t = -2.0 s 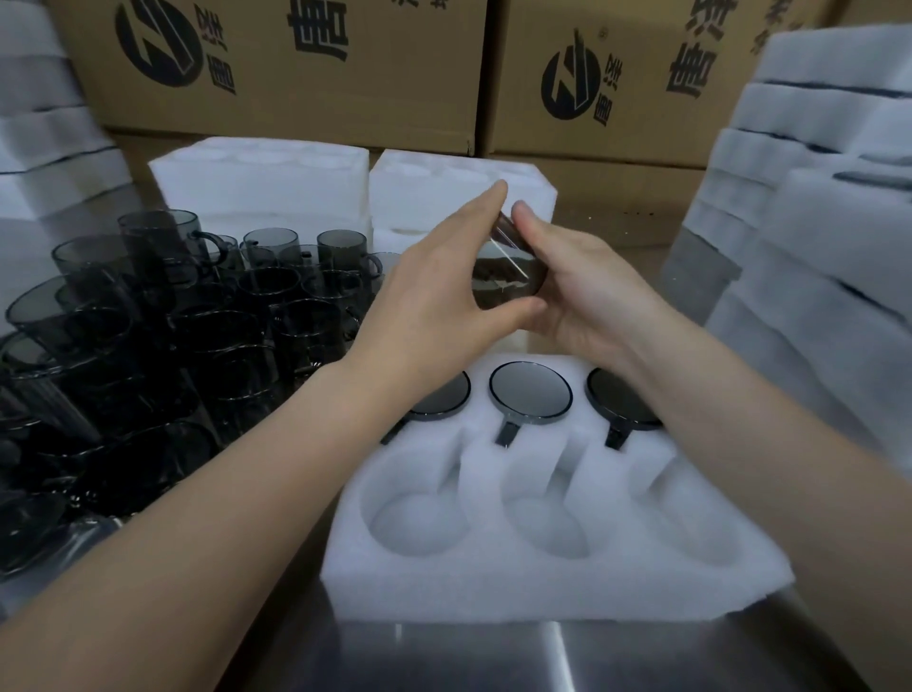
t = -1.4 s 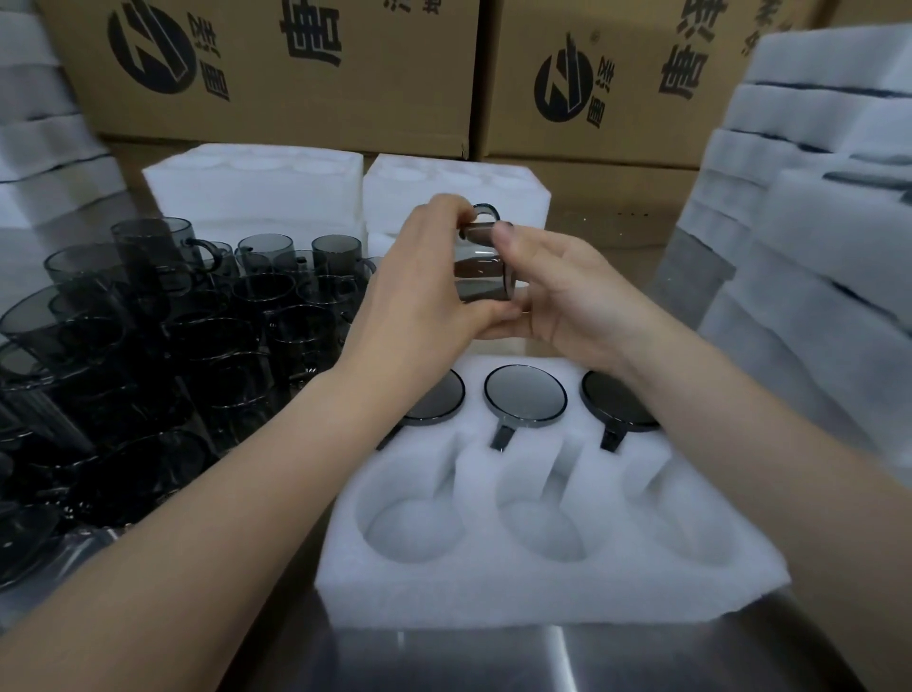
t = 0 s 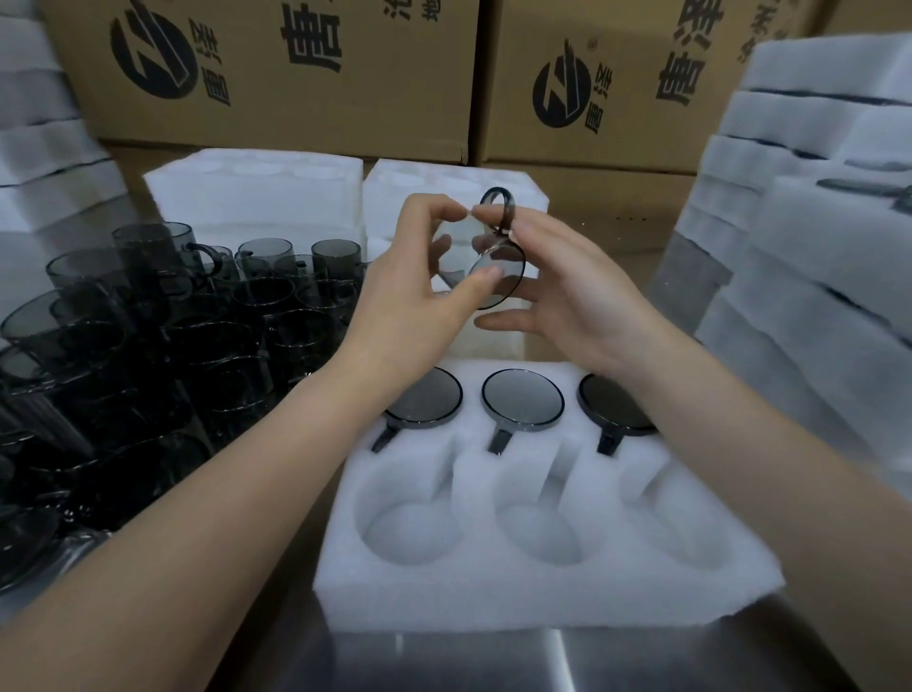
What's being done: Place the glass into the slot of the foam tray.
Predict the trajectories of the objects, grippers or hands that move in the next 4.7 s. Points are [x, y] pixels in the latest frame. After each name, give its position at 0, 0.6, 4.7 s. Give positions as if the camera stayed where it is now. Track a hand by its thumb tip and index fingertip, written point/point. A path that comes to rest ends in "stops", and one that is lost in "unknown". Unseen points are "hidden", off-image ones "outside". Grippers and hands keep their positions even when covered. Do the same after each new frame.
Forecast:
smoky gray glass mug: [482, 264] [479, 255] [416, 507]
smoky gray glass mug: [302, 347] [302, 347] [395, 235]
left hand: [504, 269]/[473, 216] [499, 258]/[443, 201] [477, 316]/[478, 322]
right hand: [507, 221]/[471, 213] [497, 232]/[497, 245] [421, 237]/[421, 238]

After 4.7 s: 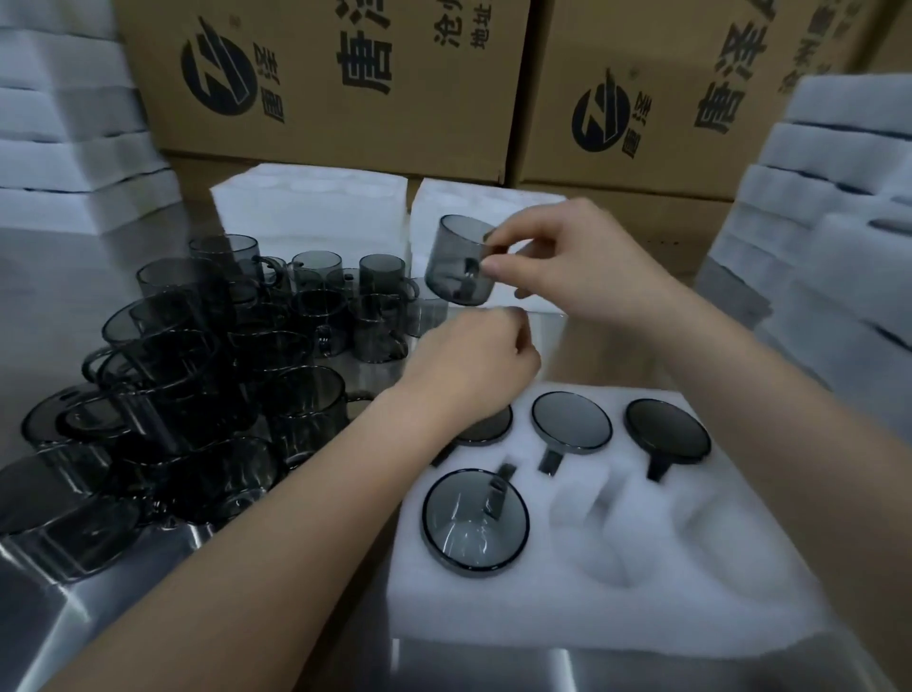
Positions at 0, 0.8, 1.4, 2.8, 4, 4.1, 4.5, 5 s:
smoky gray glass mug: [462, 261] [529, 304] [551, 301] [533, 313] [534, 304] [514, 282] [511, 280] [497, 287]
left hand: [524, 338]/[524, 343] [549, 333]/[548, 278] [570, 345]/[568, 272] [553, 348]/[550, 292] [557, 340]/[537, 280] [541, 313]/[517, 260] [542, 301]/[520, 244] [498, 251]/[507, 279]
right hand: [478, 261]/[478, 262] [525, 330]/[534, 288] [569, 258]/[571, 288] [535, 305]/[537, 286] [563, 263]/[553, 280] [559, 262]/[552, 280] [547, 270]/[556, 318] [550, 270]/[525, 293]

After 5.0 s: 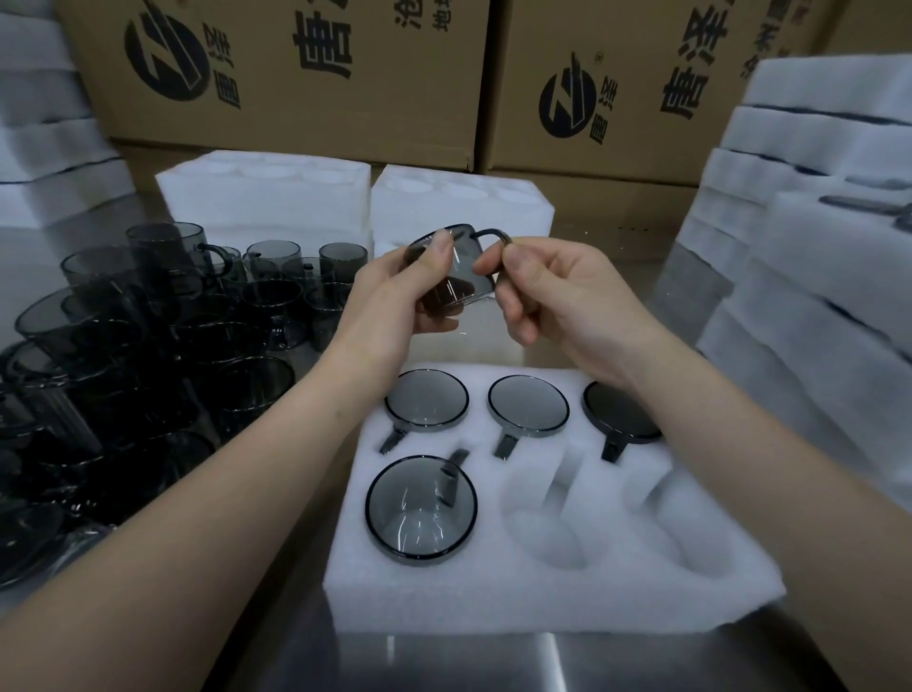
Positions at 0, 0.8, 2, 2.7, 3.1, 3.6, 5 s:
smoky gray glass mug: [450, 270] [461, 269] [486, 263] [500, 259] [510, 258] [507, 269] [509, 290]
left hand: [450, 231]/[463, 262] [503, 298]/[449, 238] [499, 269]/[487, 243] [516, 294]/[492, 212] [528, 306]/[495, 250] [544, 330]/[503, 187] [534, 334]/[510, 196]
right hand: [503, 250]/[478, 274] [516, 233]/[491, 288] [526, 244]/[491, 234] [494, 238]/[493, 244] [539, 207]/[486, 241] [528, 215]/[472, 252] [514, 256]/[528, 243]

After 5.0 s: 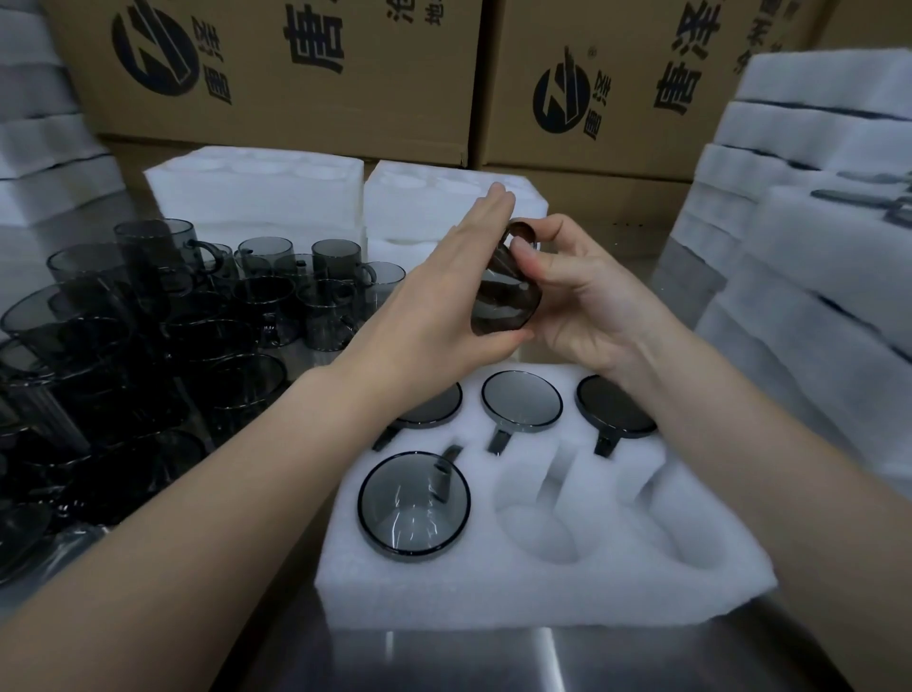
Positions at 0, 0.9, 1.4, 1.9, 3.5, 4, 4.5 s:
smoky gray glass mug: [502, 285] [460, 302] [445, 317] [440, 323] [548, 512] stops
smoky gray glass mug: [329, 314] [329, 314] [329, 314] [329, 314] [329, 314] [329, 314] [346, 290]
left hand: [527, 329]/[502, 190] [441, 236]/[490, 258] [440, 255]/[473, 268] [397, 248]/[433, 250] [473, 308]/[491, 320] unknown
right hand: [506, 252]/[520, 238] [483, 268]/[496, 253] [465, 295]/[474, 269] [422, 358]/[453, 286] [536, 572]/[432, 490] [362, 263]/[341, 261] [358, 274]/[358, 281]

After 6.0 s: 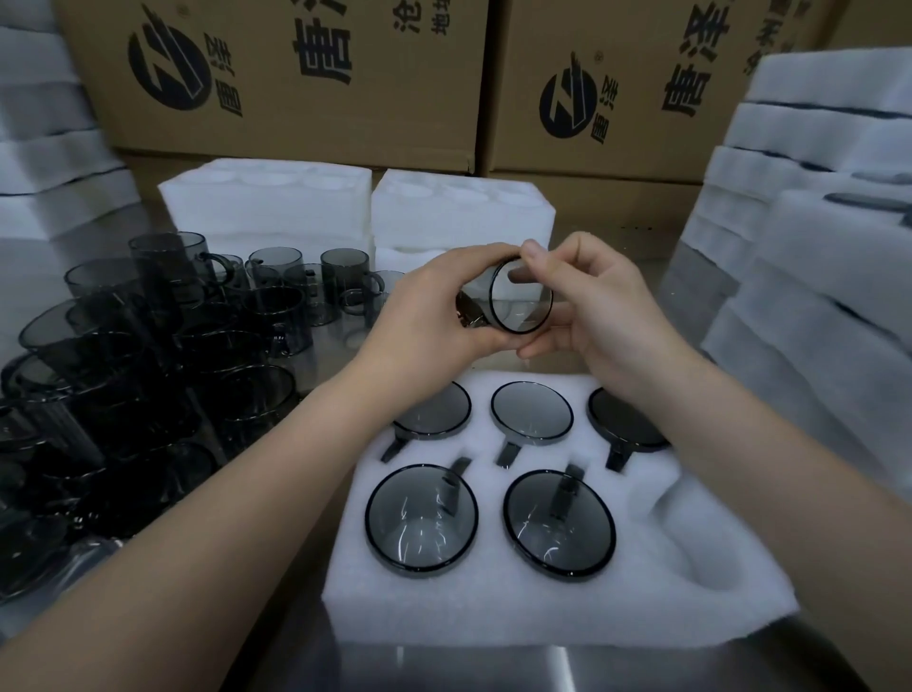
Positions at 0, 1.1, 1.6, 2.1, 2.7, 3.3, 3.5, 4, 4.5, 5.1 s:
smoky gray glass mug: [507, 295] [494, 255] [504, 303] [512, 284] [514, 298] [479, 261] [509, 276] [512, 280] [517, 276] [519, 282]
left hand: [530, 331]/[528, 245] [528, 289]/[479, 231] [523, 349]/[516, 265] [518, 326]/[513, 252] [528, 343]/[519, 264] [507, 291]/[485, 256] [525, 289]/[516, 259] [539, 322]/[518, 232] [526, 326]/[515, 218] [530, 348]/[523, 233]
right hand: [523, 246]/[540, 277] [538, 233]/[491, 252] [506, 290]/[531, 281] [542, 260]/[507, 251] [515, 259]/[541, 282] [537, 250]/[507, 243] [542, 247]/[491, 240] [531, 240]/[495, 256] [534, 232]/[481, 269] [535, 234]/[481, 275]

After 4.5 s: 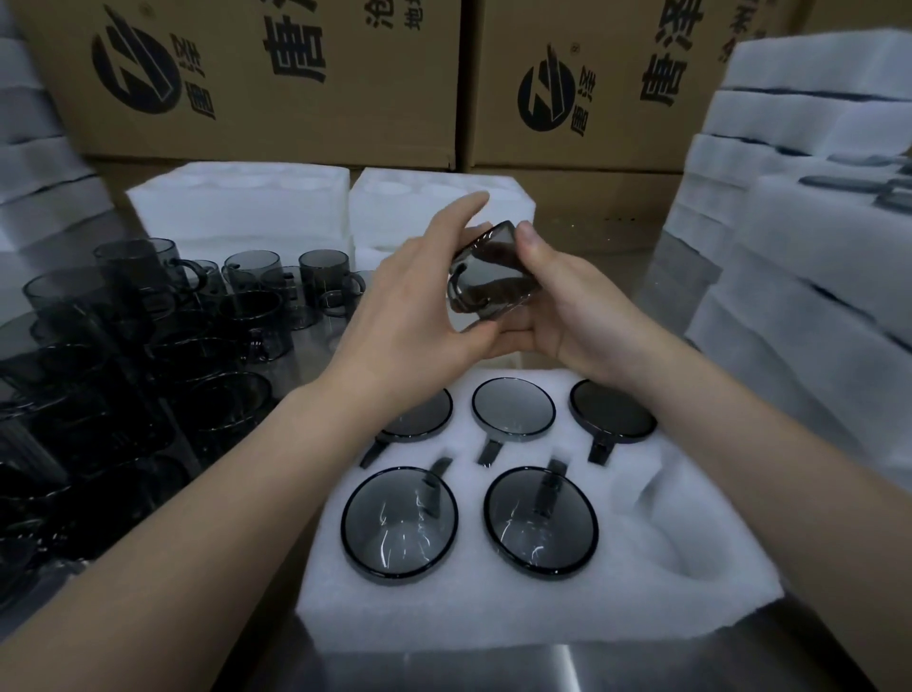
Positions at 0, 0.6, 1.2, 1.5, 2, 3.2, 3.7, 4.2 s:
smoky gray glass mug: [494, 271] [497, 277] [503, 264] [491, 285] [497, 293] [486, 291] [489, 306] [487, 297]
left hand: [506, 321]/[489, 211] [511, 344]/[499, 227] [482, 322]/[494, 219] [532, 336]/[502, 211] [506, 345]/[506, 245] [491, 333]/[485, 259] [485, 350]/[513, 272] [487, 346]/[497, 265]
right hand: [510, 225]/[459, 265] [511, 227]/[459, 271] [531, 212]/[457, 265] [502, 280]/[479, 242] [513, 276]/[488, 235] [495, 275]/[457, 266] [531, 255]/[512, 246] [517, 236]/[498, 244]

